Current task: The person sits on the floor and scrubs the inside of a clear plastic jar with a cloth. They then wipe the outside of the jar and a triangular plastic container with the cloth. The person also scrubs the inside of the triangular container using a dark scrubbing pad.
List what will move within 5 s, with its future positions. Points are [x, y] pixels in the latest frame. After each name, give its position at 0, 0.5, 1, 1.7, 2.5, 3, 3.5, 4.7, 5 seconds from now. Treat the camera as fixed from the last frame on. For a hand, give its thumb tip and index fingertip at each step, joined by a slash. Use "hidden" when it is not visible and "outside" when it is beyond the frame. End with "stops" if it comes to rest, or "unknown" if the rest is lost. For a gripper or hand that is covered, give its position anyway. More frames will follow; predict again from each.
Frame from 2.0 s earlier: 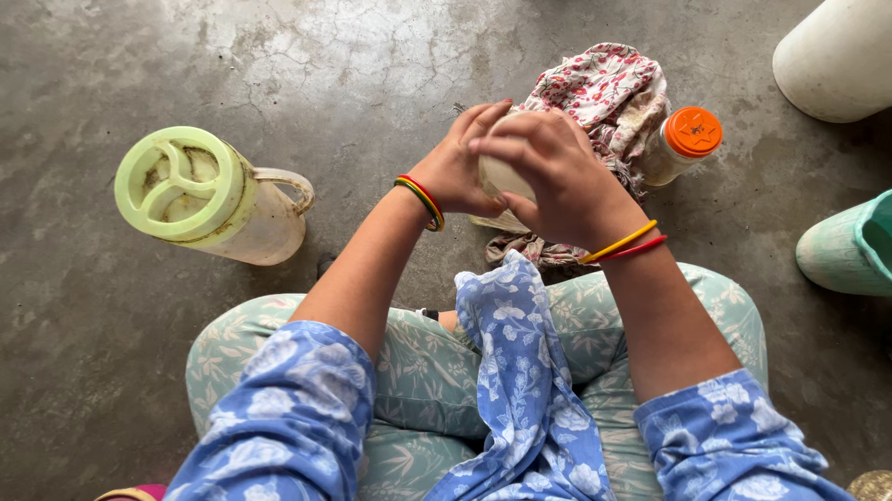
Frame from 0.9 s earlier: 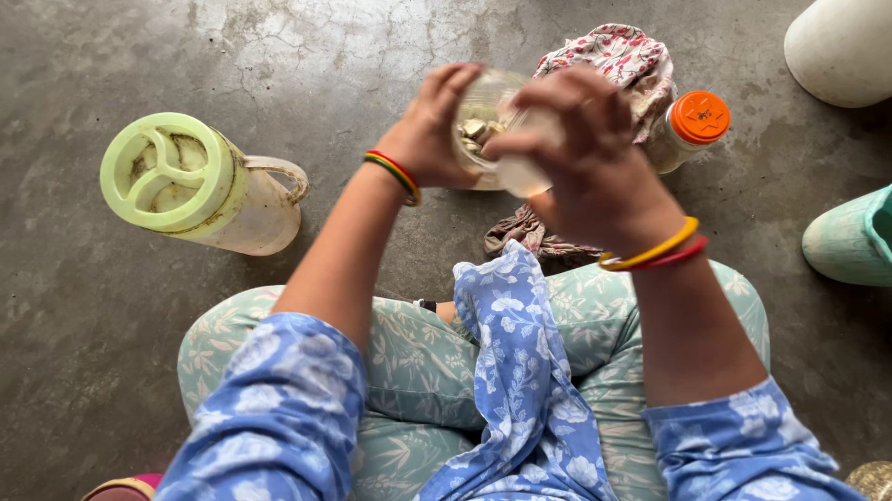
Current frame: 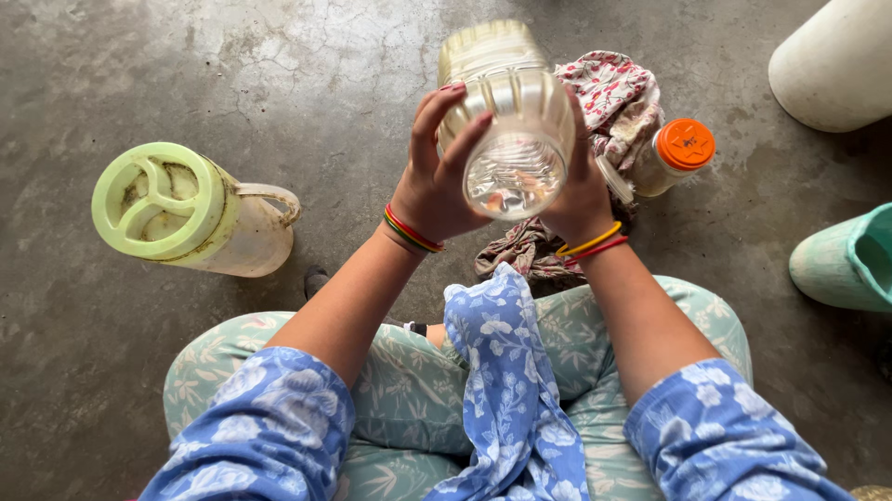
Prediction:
clear ribbed plastic jar: [502, 111] [497, 135] [496, 135] [497, 132] [491, 142] [507, 163] [500, 169] [481, 179] [489, 173]
round whitish jar lid: [613, 181] [612, 179] [613, 179] [611, 181] [605, 145] [602, 127] [513, 167] [522, 171] [551, 155]
left hand: [523, 195]/[484, 123] [498, 194]/[472, 106] [502, 190]/[474, 102] [498, 190]/[477, 104] [492, 188]/[464, 93] [491, 223]/[506, 121] [489, 211]/[495, 108] [486, 216]/[477, 95] [524, 220]/[502, 104]
right hand: [508, 187]/[576, 105] [509, 190]/[544, 108] [513, 189]/[542, 104] [503, 181]/[544, 105] [552, 192]/[575, 136] [599, 127]/[605, 111] [482, 195]/[491, 134] [497, 184]/[499, 146] [531, 157]/[535, 130]

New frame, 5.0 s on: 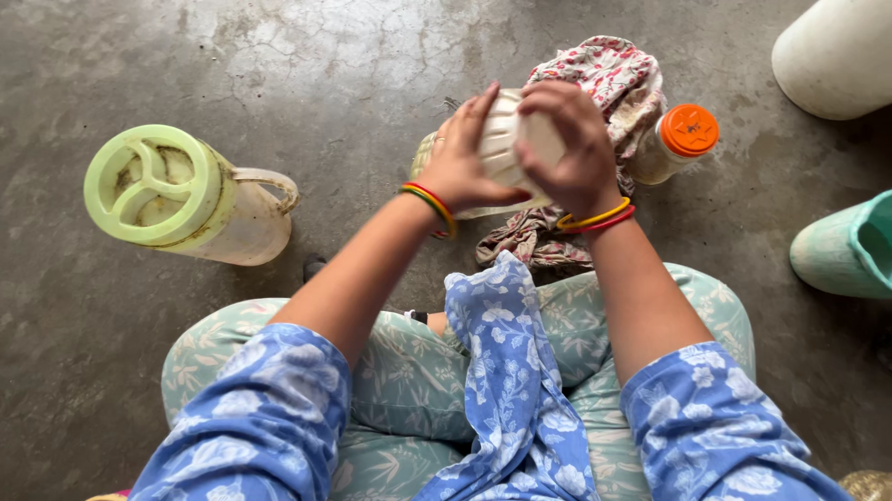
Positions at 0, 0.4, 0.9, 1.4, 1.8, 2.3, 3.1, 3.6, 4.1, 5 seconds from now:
clear ribbed plastic jar: [485, 156] [495, 170] [466, 129] [502, 169] [492, 190] [448, 115] [480, 151] [474, 154] [471, 159] [476, 142]
round whitish jar lid: [548, 136] [563, 144] [533, 95] [542, 106] [550, 116] [462, 46] [508, 128] [506, 128] [509, 143] [504, 117]
dirty brown rag: [537, 239] [537, 239] [537, 239] [537, 239] [537, 239] [541, 209] [489, 197] [472, 215] [474, 225] [483, 211]
left hand: [520, 204]/[499, 85] [527, 232]/[513, 111] [483, 189]/[462, 62] [515, 224]/[519, 104] [509, 210]/[486, 101] [472, 157]/[388, 47] [505, 182]/[491, 80] [504, 181]/[490, 84] [499, 201]/[501, 100] [507, 173]/[483, 78]
right hand: [527, 138]/[532, 110] [556, 112]/[562, 103] [549, 98]/[580, 95] [554, 101]/[561, 91] [531, 116]/[538, 90] [579, 127]/[593, 118] [545, 118]/[560, 102] [508, 154]/[507, 142] [506, 145]/[506, 138] [531, 138]/[532, 130]

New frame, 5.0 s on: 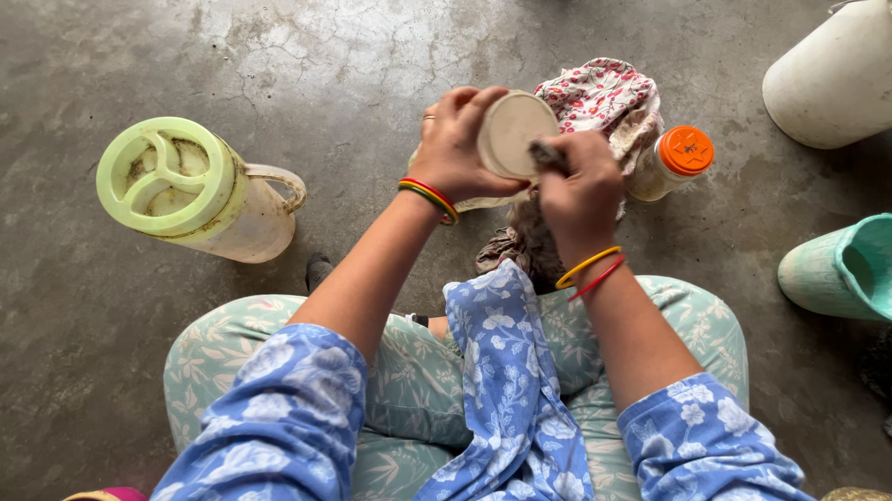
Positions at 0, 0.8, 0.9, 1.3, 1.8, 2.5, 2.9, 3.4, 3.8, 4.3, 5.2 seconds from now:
clear ribbed plastic jar: [491, 156] [488, 161] [491, 165] [488, 160] [474, 156] [473, 153] [487, 158] [484, 162] [493, 168] [486, 163] [496, 167]
round whitish jar lid: [520, 134] [521, 140] [530, 146] [519, 137] [496, 121] [483, 114] [513, 129] [508, 131] [526, 146] [508, 134] [526, 146]
left hand: [520, 188]/[501, 95] [515, 194]/[508, 101] [523, 198]/[517, 103] [513, 192]/[502, 100] [508, 174]/[475, 81] [493, 164]/[455, 76] [518, 184]/[492, 87] [511, 187]/[489, 91] [519, 201]/[516, 105] [513, 190]/[494, 96] [523, 203]/[511, 108]
right hand: [548, 156]/[550, 148] [521, 150]/[524, 142] [541, 125]/[548, 124] [521, 160]/[517, 147] [526, 155]/[527, 145] [520, 145]/[527, 144] [543, 137]/[552, 133] [541, 130]/[552, 129] [535, 124]/[544, 120] [518, 148]/[523, 136] [540, 130]/[540, 112]

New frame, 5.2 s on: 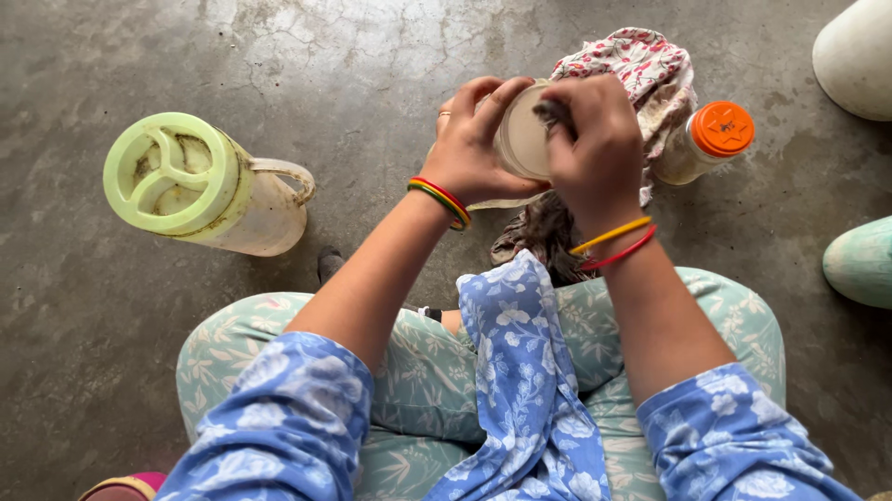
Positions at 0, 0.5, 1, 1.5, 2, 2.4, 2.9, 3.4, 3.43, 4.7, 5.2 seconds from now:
clear ribbed plastic jar: [509, 153] [494, 153] [501, 152] [493, 154] [497, 155] [495, 150] [495, 151] [495, 153] [496, 153] [470, 138] [467, 138]
round whitish jar lid: [541, 129] [519, 117] [533, 119] [529, 125] [534, 129] [521, 114] [518, 117] [517, 121] [518, 123] [463, 72] [466, 75]
dirty brown rag: [544, 223] [527, 225] [530, 224] [533, 223] [534, 224] [539, 219] [540, 216] [534, 225] [533, 226] [521, 205] [520, 197]
left hand: [539, 190]/[524, 89] [523, 172]/[499, 74] [538, 176]/[511, 78] [531, 180]/[508, 83] [533, 185]/[515, 86] [526, 173]/[500, 72] [523, 176]/[501, 71] [518, 178]/[505, 78] [520, 179]/[508, 79] [493, 104]/[436, 54] [495, 109]/[444, 52]
right hand: [554, 112]/[554, 93] [521, 125]/[514, 108] [541, 112]/[542, 102] [543, 110]/[545, 102] [539, 109]/[539, 100] [551, 107]/[547, 98] [554, 123]/[544, 112] [514, 134]/[509, 123] [516, 126]/[513, 116] [515, 117]/[514, 97] [521, 119]/[525, 99]

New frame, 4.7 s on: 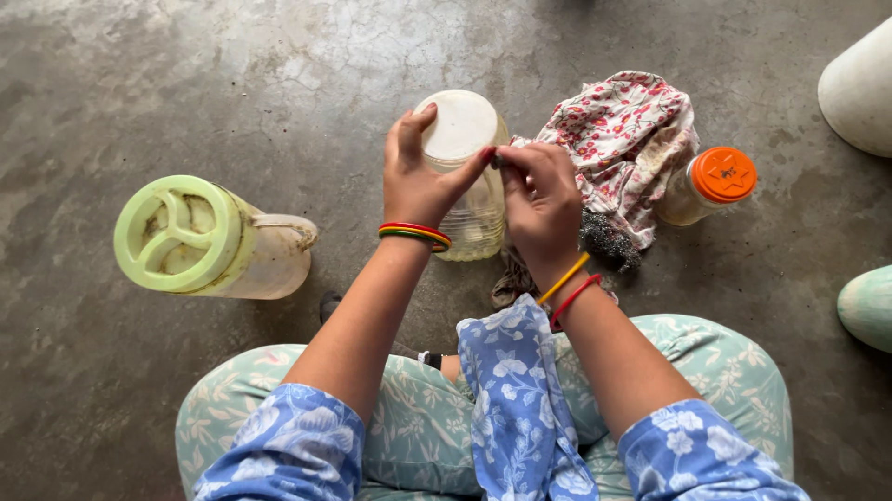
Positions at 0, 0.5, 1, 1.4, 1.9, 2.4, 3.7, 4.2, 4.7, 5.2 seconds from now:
round whitish jar lid: [456, 125] [458, 129] [435, 120] [441, 120] [465, 131] stops
dirty brown rag: [516, 257] [515, 247] [504, 256] [498, 258] [512, 248] [513, 250] [513, 251] [527, 244] [520, 177] [525, 168]
left hand: [486, 154]/[428, 109] [487, 160]/[436, 108] [466, 146]/[409, 108] [467, 150]/[416, 102] [493, 166]/[440, 112] [498, 169]/[441, 115] [497, 176]/[445, 118] [497, 175]/[447, 119] [492, 172]/[438, 115] [492, 168]/[438, 117]
right hand: [507, 171]/[505, 153] [514, 171]/[517, 152] [506, 192]/[504, 185] [505, 208]/[500, 205] [520, 178]/[523, 177] [522, 171]/[524, 169] [531, 189]/[526, 177] [541, 177]/[546, 184] [524, 162]/[528, 136] [523, 159]/[535, 131]

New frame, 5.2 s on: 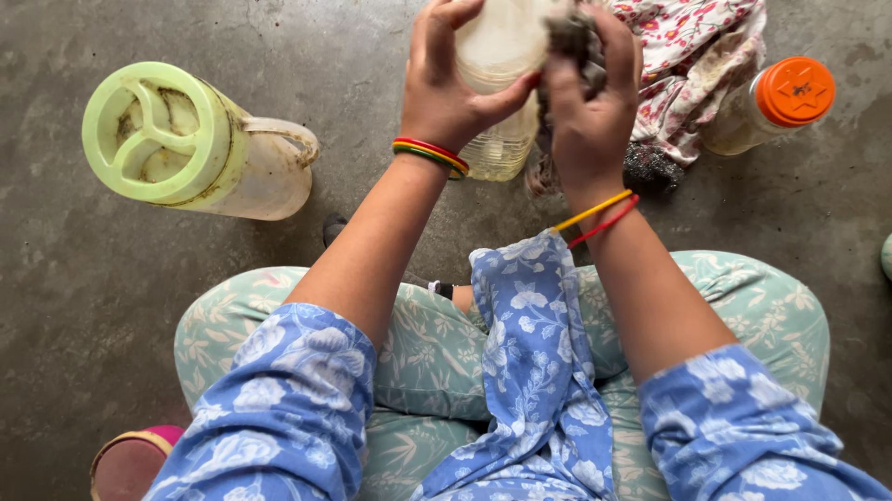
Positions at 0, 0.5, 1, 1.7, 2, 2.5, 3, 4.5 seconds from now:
round whitish jar lid: [502, 28] [496, 26] [501, 29] [502, 32] [492, 32] [498, 39] [505, 37] [517, 44]
dirty brown rag: [569, 77] [571, 82] [576, 76] [582, 63] [560, 124] [571, 159] [571, 104] [563, 190]
left hand: [529, 76]/[472, 4] [525, 78]/[467, 3] [528, 86]/[475, 6] [530, 86]/[475, 6] [520, 85]/[468, 5] [521, 94]/[474, 13] [528, 94]/[484, 11] [541, 105]/outside
right hand: [568, 65]/[586, 29] [568, 85]/[573, 61] [567, 86]/[573, 66] [551, 78]/[560, 68] [548, 83]/[555, 80] [546, 93]/[565, 92] [569, 83]/[594, 43] [612, 164]/[623, 133]

